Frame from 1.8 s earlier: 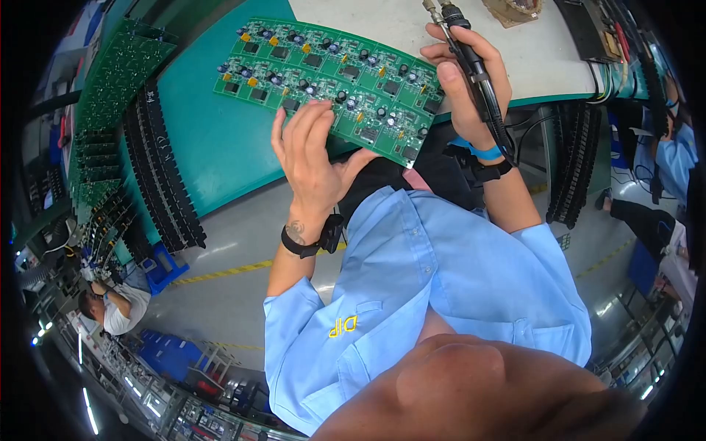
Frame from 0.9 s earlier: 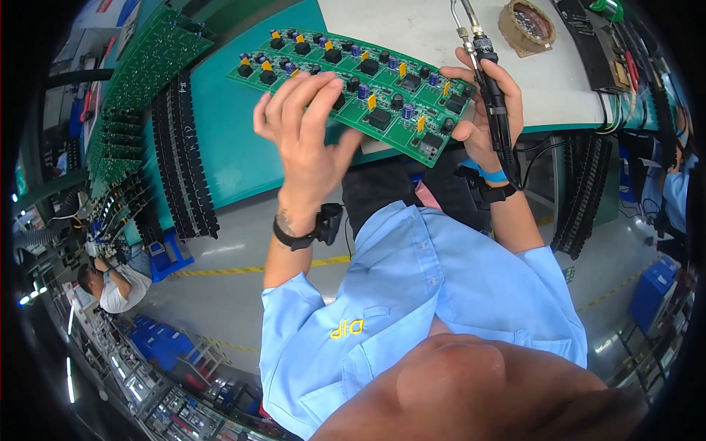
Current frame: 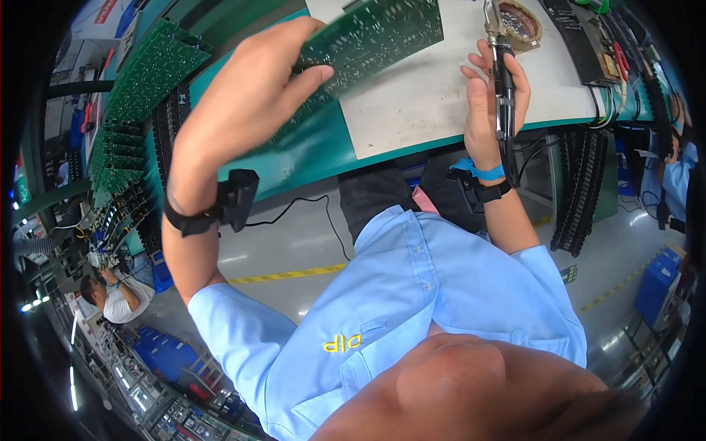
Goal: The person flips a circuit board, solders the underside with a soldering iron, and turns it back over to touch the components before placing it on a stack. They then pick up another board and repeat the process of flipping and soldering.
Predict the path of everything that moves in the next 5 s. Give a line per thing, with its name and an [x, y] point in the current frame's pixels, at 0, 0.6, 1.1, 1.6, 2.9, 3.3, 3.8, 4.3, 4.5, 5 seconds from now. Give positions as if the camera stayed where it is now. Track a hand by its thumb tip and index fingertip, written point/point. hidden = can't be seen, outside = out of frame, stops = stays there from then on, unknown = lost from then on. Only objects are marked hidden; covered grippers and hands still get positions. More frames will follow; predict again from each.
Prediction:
green circuit board: [336, 61] [357, 111] [373, 108] [375, 110] [376, 109] [376, 108] [375, 106] [363, 103] [364, 100] [379, 108]
black soldering iron: [503, 83] [456, 121] [427, 141] [422, 146] [421, 148] [425, 148] [422, 149] [511, 104] [544, 86] [437, 150]
left hand: [314, 71]/[326, 34] [355, 81]/[360, 68] [364, 102]/[353, 77] [369, 104]/[353, 77] [368, 103]/[356, 75] [367, 104]/[355, 74] [367, 102]/[355, 73] [354, 104]/[341, 75] [355, 98]/[345, 70] [373, 102]/[361, 72]
right hand: [476, 86]/[505, 53] [443, 145]/[453, 112] [421, 167]/[420, 132] [416, 171]/[416, 139] [413, 173]/[417, 141] [420, 172]/[424, 139] [414, 173]/[417, 143] [493, 111]/[509, 83] [526, 85]/[546, 64] [429, 173]/[434, 140]

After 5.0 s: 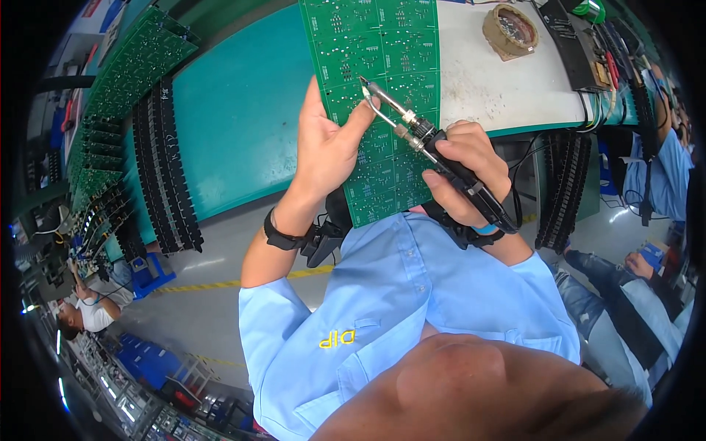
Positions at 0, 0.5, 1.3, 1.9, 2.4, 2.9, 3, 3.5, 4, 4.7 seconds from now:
green circuit board: [382, 108] [379, 99] [377, 84] [351, 109] [342, 96] [359, 87] [373, 89] [383, 94] stops
black soldering iron: [439, 152] [463, 143] [536, 96] [490, 83] [499, 84] [496, 119] [464, 124] [431, 135] [430, 134] [436, 135]
left hand: [374, 101]/[363, 70] [373, 100]/[358, 65] [331, 101]/[378, 61] [314, 132]/[334, 88] [341, 106]/[359, 75] [356, 70]/[353, 45] [360, 72]/[350, 43] [379, 91]/[361, 61] stops
right hand: [429, 175]/[438, 142] [442, 163]/[457, 131] [513, 92]/[530, 68] [449, 142]/[479, 60] [457, 128]/[491, 62] [487, 155]/[513, 115] [453, 157]/[467, 122] [425, 159]/[430, 133] stops

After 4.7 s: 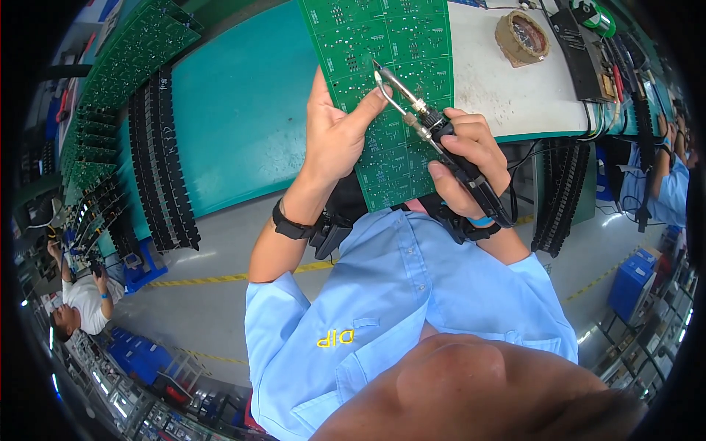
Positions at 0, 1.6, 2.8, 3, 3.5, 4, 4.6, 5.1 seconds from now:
green circuit board: [392, 95] [433, 181] [394, 181] [381, 154] [380, 147] [357, 147] stops
black soldering iron: [445, 139] [546, 108] [544, 109] [538, 120] [501, 114] [498, 103] stops
left hand: [387, 90]/[369, 58] [410, 200]/[441, 180] [383, 204]/[416, 180] [370, 170]/[395, 142] [290, 174]/[277, 125] [267, 174]/[252, 139] [267, 176]/[257, 147] [265, 178]/[266, 155]
right hand: [431, 166]/[441, 139] [525, 84]/[540, 69] [528, 88]/[540, 71] [509, 137]/[534, 96] [472, 197]/[495, 93] [485, 181]/[498, 87] [489, 176]/[499, 85] [486, 182]/[499, 90]

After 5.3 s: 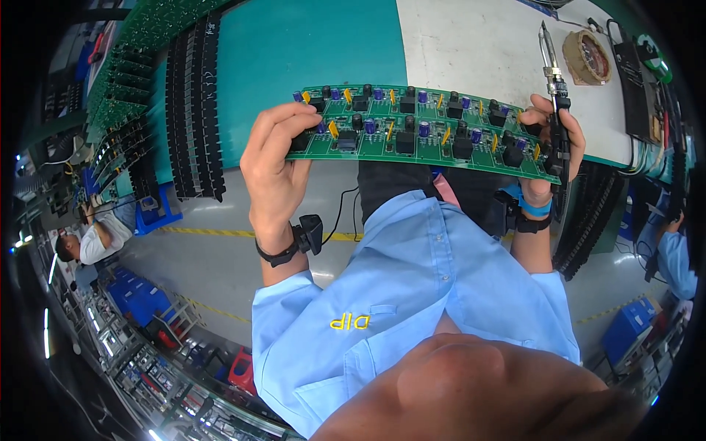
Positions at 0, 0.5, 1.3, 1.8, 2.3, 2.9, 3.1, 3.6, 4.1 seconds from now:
green circuit board: [419, 127] [414, 131] [418, 131] [417, 130] [423, 128] [433, 130] [438, 129] [416, 128] [416, 125]
left hand: [313, 138]/[317, 115] [346, 162]/[303, 118] [356, 170]/[306, 128] [357, 166]/[289, 118] [353, 166]/[313, 133] [342, 165]/[307, 136] [346, 163]/[311, 133] [349, 172]/[268, 115] [398, 188]/[355, 72]
right hand: [534, 192]/[561, 105] [535, 189]/[561, 121] [523, 204]/[566, 118] [532, 194]/[564, 115] [523, 196]/[562, 112] [516, 200]/[554, 112] [517, 199]/[558, 114] [530, 193]/[561, 111] [523, 197]/[564, 113]

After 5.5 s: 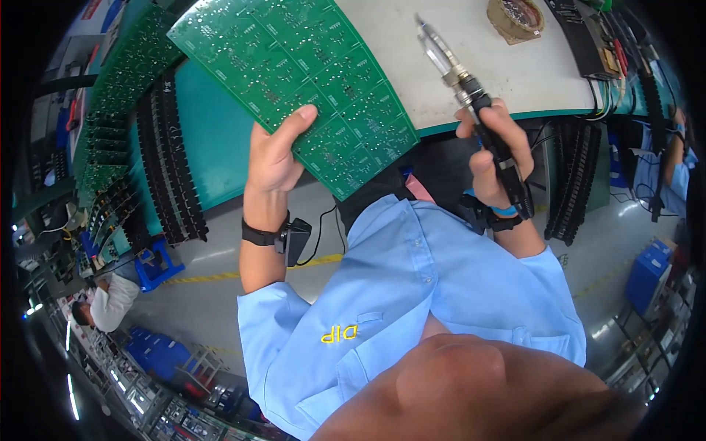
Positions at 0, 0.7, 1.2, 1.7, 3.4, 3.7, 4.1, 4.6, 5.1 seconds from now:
green circuit board: [303, 79] [320, 87] [321, 87] [323, 87] [323, 86] [323, 86] [322, 84] [323, 88] [418, 178]
black soldering iron: [483, 114] [440, 136] [439, 131] [437, 131] [441, 130] [438, 131] [445, 132] [553, 78] [559, 104]
left hand: [307, 108]/[309, 80] [322, 116]/[326, 90] [320, 113]/[325, 88] unknown
right hand: [474, 161]/[480, 109] [435, 161]/[436, 135] [435, 157]/[435, 130] [432, 156]/[434, 130] [432, 157]/[437, 131] [432, 157]/[436, 130] [437, 158]/[443, 131] [527, 61]/[540, 43] [579, 202]/[568, 84]

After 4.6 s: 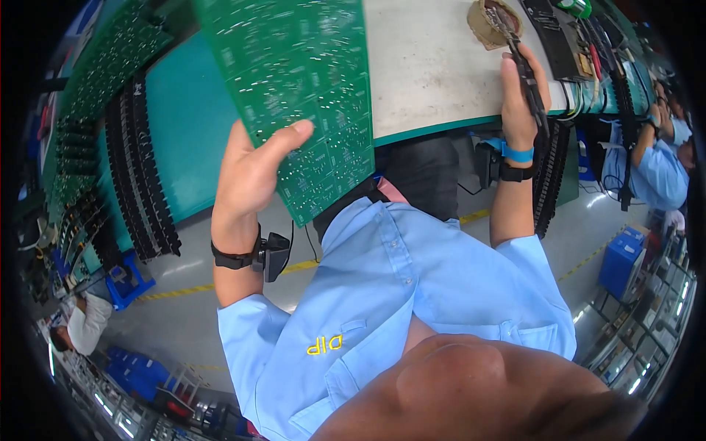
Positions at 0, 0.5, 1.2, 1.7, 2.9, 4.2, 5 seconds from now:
green circuit board: [303, 88] [401, 178] [413, 172] [413, 172] [400, 183] [345, 181] [344, 184]
black soldering iron: [527, 79] [536, 104] [528, 107] [529, 109] hidden [483, 106] [484, 105]
left hand: [295, 122]/[302, 98] [343, 209]/[361, 176] [336, 214]/[343, 169] [342, 214]/[340, 172] [336, 220]/[348, 191] [333, 208]/[336, 189] [335, 210]/[339, 194]
right hand: [502, 63]/[515, 46] [557, 194]/[544, 85] [542, 205]/[540, 97] [541, 208]/[542, 97] unknown

